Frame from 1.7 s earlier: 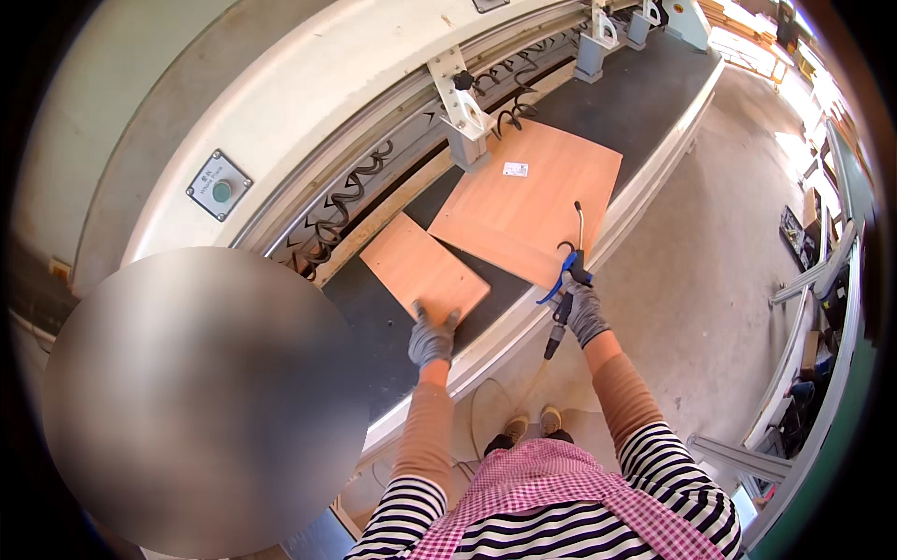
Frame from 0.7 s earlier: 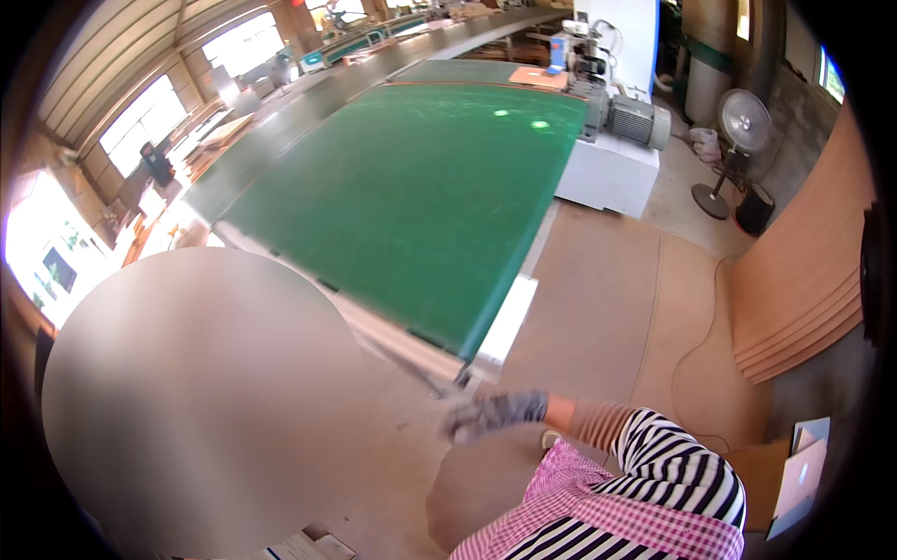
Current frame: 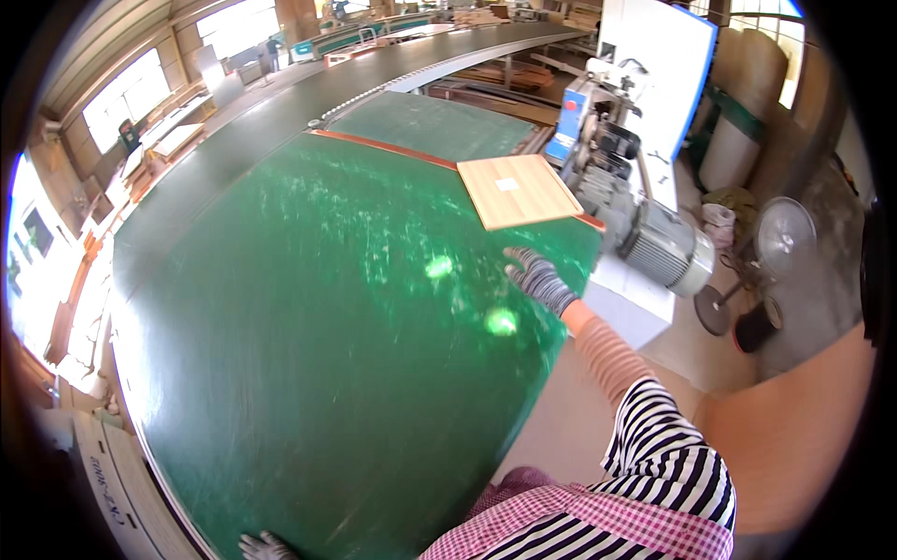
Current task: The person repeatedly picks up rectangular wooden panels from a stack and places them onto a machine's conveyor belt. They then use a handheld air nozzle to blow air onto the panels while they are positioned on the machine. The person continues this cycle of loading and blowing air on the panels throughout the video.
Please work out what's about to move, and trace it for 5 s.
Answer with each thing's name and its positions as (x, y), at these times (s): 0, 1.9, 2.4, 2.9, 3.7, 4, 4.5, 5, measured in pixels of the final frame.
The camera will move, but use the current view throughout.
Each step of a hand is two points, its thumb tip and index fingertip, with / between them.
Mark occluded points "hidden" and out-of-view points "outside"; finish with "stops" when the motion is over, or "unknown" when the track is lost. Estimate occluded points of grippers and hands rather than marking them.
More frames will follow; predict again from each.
right hand: (508, 270)/(507, 252) outside unknown

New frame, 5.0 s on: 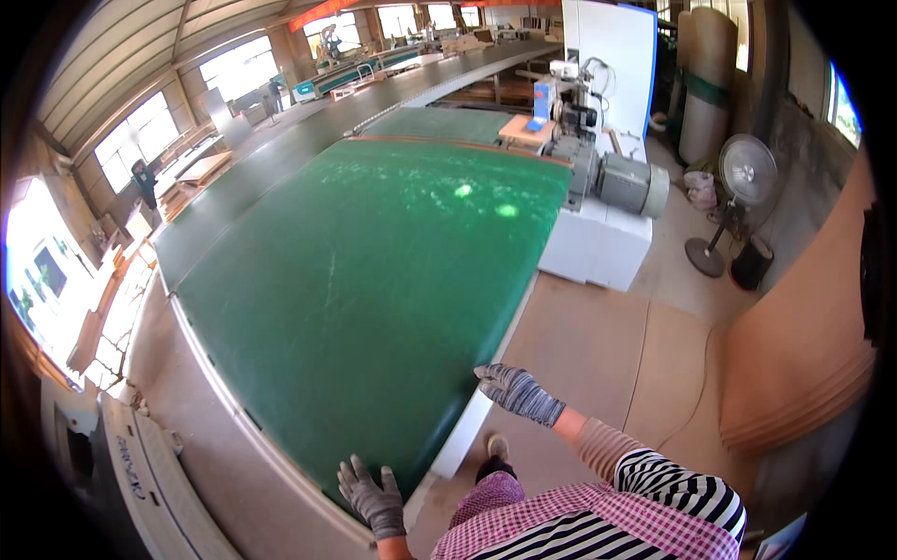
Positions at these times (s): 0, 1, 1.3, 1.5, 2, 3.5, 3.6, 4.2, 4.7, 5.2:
small drilled wooden panel: (526, 130) (544, 156) (538, 164) (546, 205) (677, 376) hidden hidden hidden hidden hidden
left hand: (386, 472)/(350, 459) (503, 308)/(486, 326) (542, 331)/(541, 361) (558, 306)/(555, 309) (646, 400)/(629, 408) unknown
right hand: (483, 387)/(479, 372) (535, 158)/(531, 145) (525, 178)/(523, 167) (521, 208)/(517, 194) (558, 401)/(536, 405) unknown

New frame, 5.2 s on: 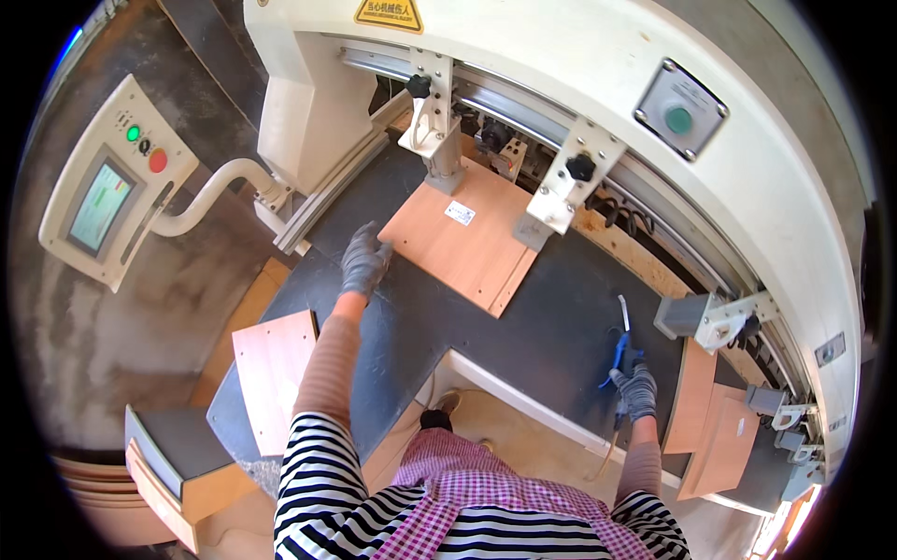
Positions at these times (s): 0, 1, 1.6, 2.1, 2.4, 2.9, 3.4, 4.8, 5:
blue air blow gun: (622, 358) (645, 344) stops
square grooved wooden panel: (469, 234) (451, 296) (467, 233) (458, 240) stops
left hand: (389, 244)/(368, 225) (403, 380)/(423, 329) (468, 313)/(472, 267) (643, 177)/(657, 117) (693, 418)/(747, 389) outside outside outside outside
right hand: (615, 372)/(625, 365) (470, 317)/(481, 291) (495, 235)/(498, 217) (515, 423)/(525, 411) (520, 558)/(531, 550) outside unknown

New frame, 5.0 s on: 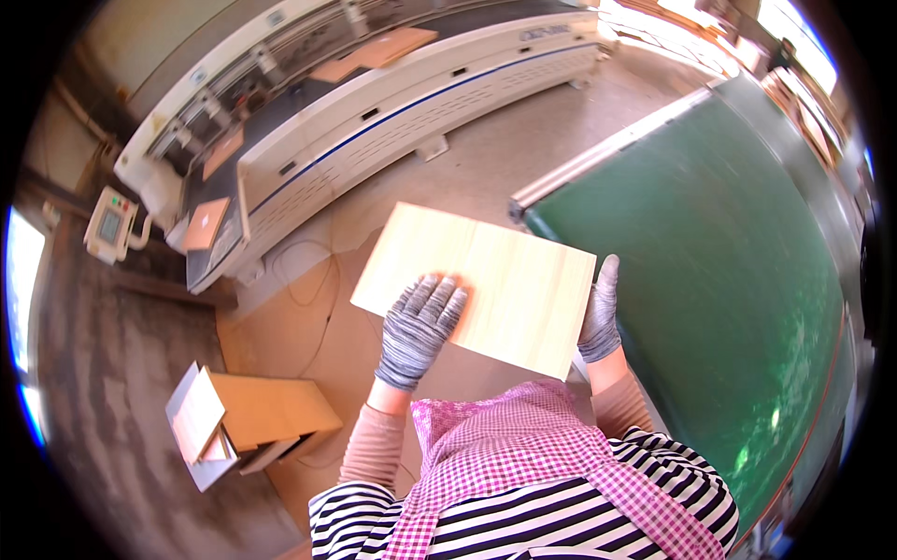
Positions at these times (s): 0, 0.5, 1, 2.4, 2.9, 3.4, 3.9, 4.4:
blue air blow gun: (284, 89) (284, 89) (284, 89) (310, 116) (307, 129) (287, 104) stops
square grooved wooden panel: (223, 151) (223, 151) (223, 151) (223, 151) (223, 151) (218, 154) (246, 129) (386, 58)
narrow wooden panel: (474, 287) (340, 167) (337, 85) (335, 76) stops
left hand: (447, 314)/(461, 292) (312, 269)/(296, 267) (324, 300)/(324, 303) (299, 131)/(304, 135) (199, 194)/(196, 199) (205, 185)/(202, 198) (230, 176)/(229, 184) (329, 103)/(331, 105)
right hand: (608, 262)/(551, 254) (408, 191)/(401, 185) (366, 83)/(370, 86) (306, 104)/(309, 109) (295, 121)/(299, 122) (252, 120)/(256, 118) (264, 132)/(276, 136) (395, 66)/(399, 70)

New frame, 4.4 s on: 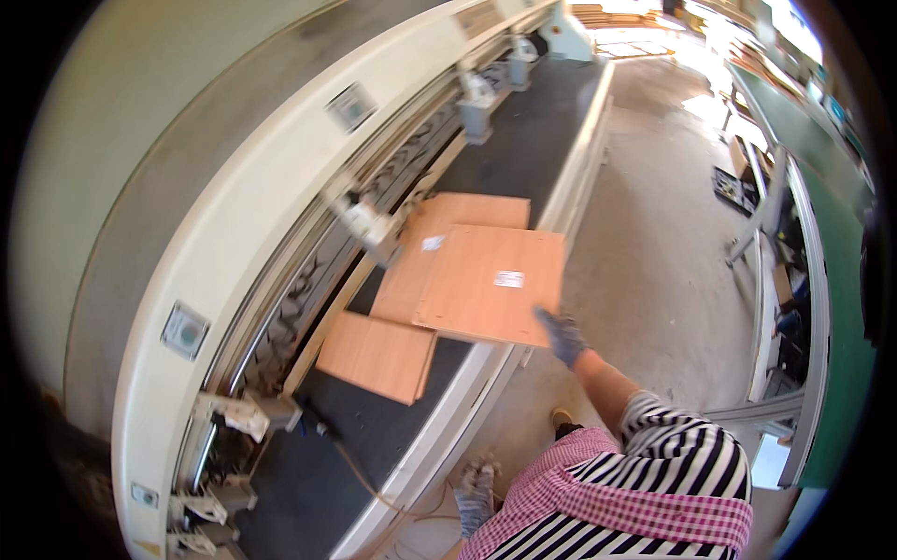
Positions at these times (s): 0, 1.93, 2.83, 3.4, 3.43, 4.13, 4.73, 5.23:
square grooved wooden panel: (491, 283) hidden (560, 276) stops

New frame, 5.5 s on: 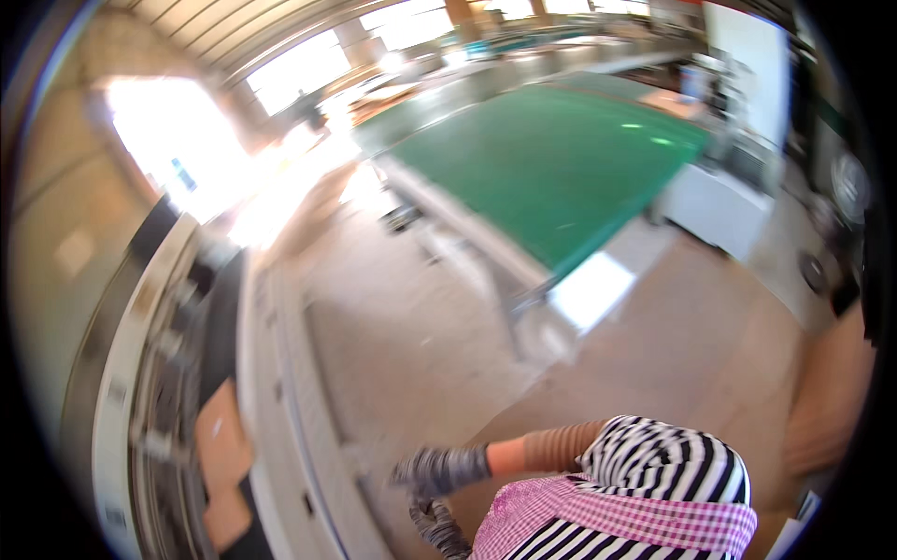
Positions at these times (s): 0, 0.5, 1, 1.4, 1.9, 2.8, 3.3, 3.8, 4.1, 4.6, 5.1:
blue air blow gun: (241, 552) (241, 552) (241, 552) (241, 552) (241, 552) (241, 552) (241, 552) (241, 552) (241, 552) (263, 550) (331, 544)
long labeled wooden panel: (670, 102) (670, 102) (682, 107) (666, 111) (676, 145) (813, 475) hidden hidden hidden hidden hidden
left hand: (439, 495)/(419, 490) (619, 219)/(593, 206) (645, 118)/(632, 117) (643, 124)/(633, 130) (713, 180)/(693, 200) (801, 441)/(804, 454) (792, 499)/(799, 496) unknown
right hand: (414, 493)/(388, 480) (683, 162)/(684, 158) (693, 133)/(696, 128) (685, 119)/(689, 120) (669, 137)/(652, 145) (702, 426)/(694, 442) outside outside outside/(281, 544) (282, 551)/(283, 553) (352, 530)/(356, 521)

